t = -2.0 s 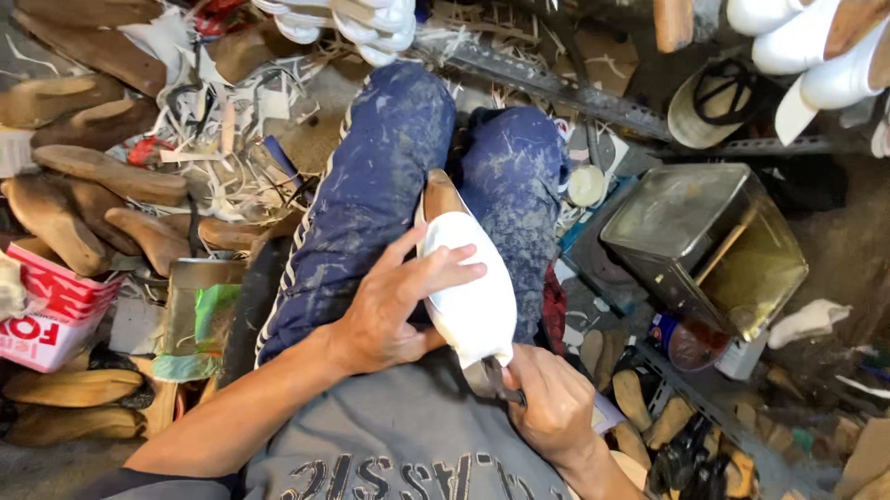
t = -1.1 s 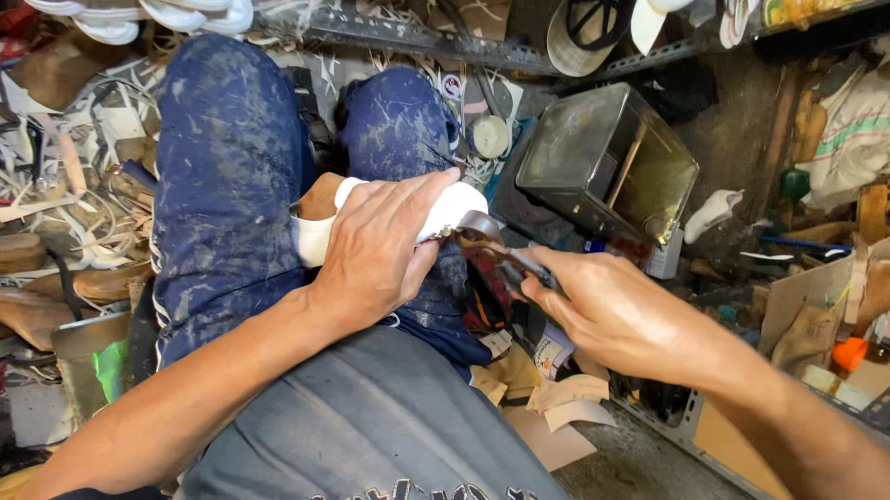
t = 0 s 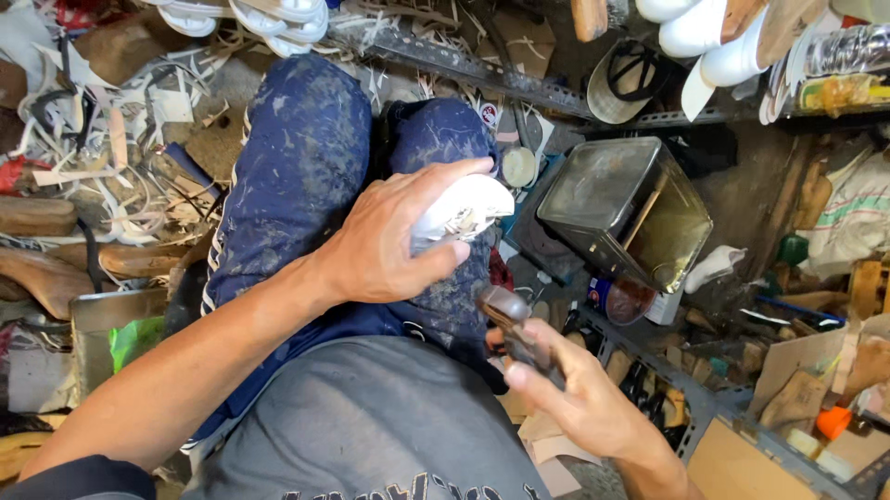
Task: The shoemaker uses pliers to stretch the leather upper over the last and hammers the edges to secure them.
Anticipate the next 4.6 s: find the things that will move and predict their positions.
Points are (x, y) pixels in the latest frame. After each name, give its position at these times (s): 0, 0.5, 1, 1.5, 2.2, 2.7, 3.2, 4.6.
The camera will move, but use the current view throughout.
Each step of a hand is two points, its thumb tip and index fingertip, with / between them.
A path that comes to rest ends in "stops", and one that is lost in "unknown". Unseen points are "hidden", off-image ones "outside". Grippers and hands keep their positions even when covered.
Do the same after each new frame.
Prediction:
white leather shoe on wooden last: (448, 211) (445, 200) (444, 231) (443, 204) (431, 244) (436, 222) (436, 208) (427, 207)
metal lasting pliers: (517, 333) (488, 273) (531, 289) (502, 259) (484, 300) (458, 346) stops
cobbler's hammer with wooden handle: (590, 18) (590, 18) (590, 18) (590, 18) (590, 18) (590, 18) hidden (565, 231)
left hand: (458, 255)/(484, 163) (433, 220)/(465, 154) (456, 264)/(494, 200) (451, 243)/(472, 176) (463, 267)/(469, 227) (461, 237)/(461, 188) (449, 228)/(440, 153) (448, 181)/(428, 85)
right hand: (503, 371)/(491, 331) (496, 312)/(472, 300) (540, 321)/(530, 343) (497, 291)/(497, 309) (483, 320)/(480, 336) (535, 283)/(522, 228) unknown

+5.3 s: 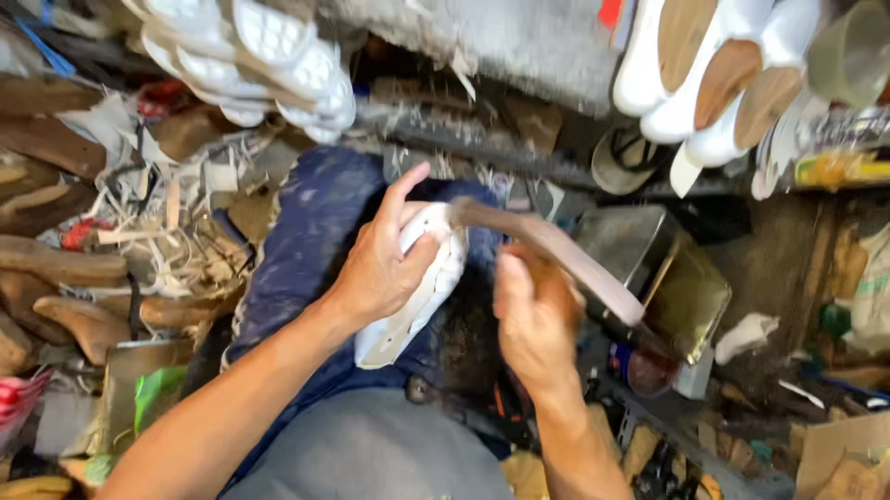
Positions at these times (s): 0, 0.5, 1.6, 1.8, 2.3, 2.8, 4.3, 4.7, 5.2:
white leather shoe on wooden last: (414, 285) (399, 269) (403, 295) (415, 302) (368, 268) (355, 273) (368, 254) stops
cobbler's hammer with wooden handle: (545, 257) (562, 286) (568, 256) (598, 202) (622, 148) hidden hidden hidden hidden
left hand: (443, 242)/(436, 167) (463, 281)/(440, 214) (474, 309)/(463, 240) (463, 322)/(470, 272) (399, 369)/(408, 353) (310, 268)/(380, 221) (306, 231)/(389, 213) (310, 228)/(388, 215) (316, 225)/(391, 218)
right hand: (507, 265)/(501, 268) (530, 293)/(531, 304) (545, 277)/(552, 292) (589, 221)/(598, 220) (602, 169)/(604, 130) unknown

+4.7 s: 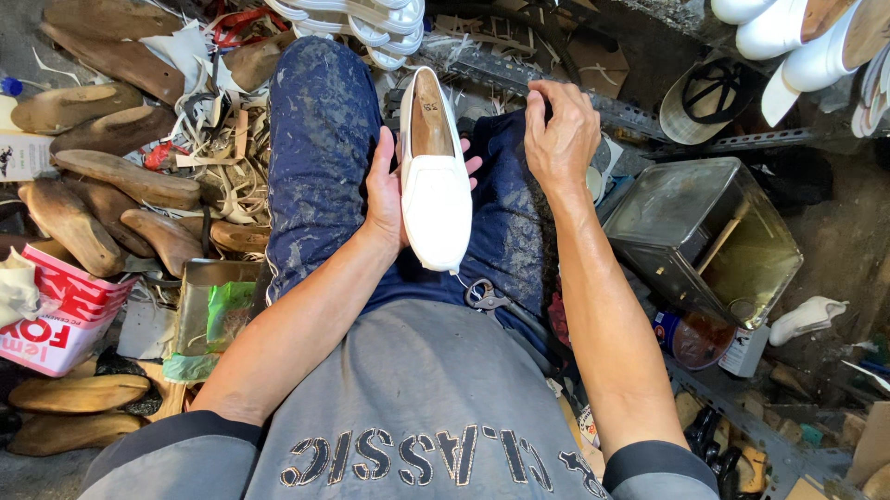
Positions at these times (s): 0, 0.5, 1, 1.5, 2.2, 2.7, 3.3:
white leather shoe on wooden last: (434, 172) (434, 172) (461, 173) (465, 179) (468, 206) (468, 219) (513, 185)
metal lasting pliers: (503, 310) (503, 310) (503, 310) (503, 310) (503, 310) (503, 310) (537, 336)
left hand: (383, 140)/(456, 139) (389, 139)/(458, 144) (426, 125)/(493, 130) (418, 146)/(491, 140) (429, 158)/(481, 165) (421, 174)/(476, 186) (523, 208)/(518, 152)
right hand: (537, 101)/(531, 95) (537, 100)/(532, 93) (539, 96)/(533, 89) (542, 95)/(537, 91) (547, 93)/(539, 89) (576, 96)/(562, 84) (554, 333)/(535, 327)

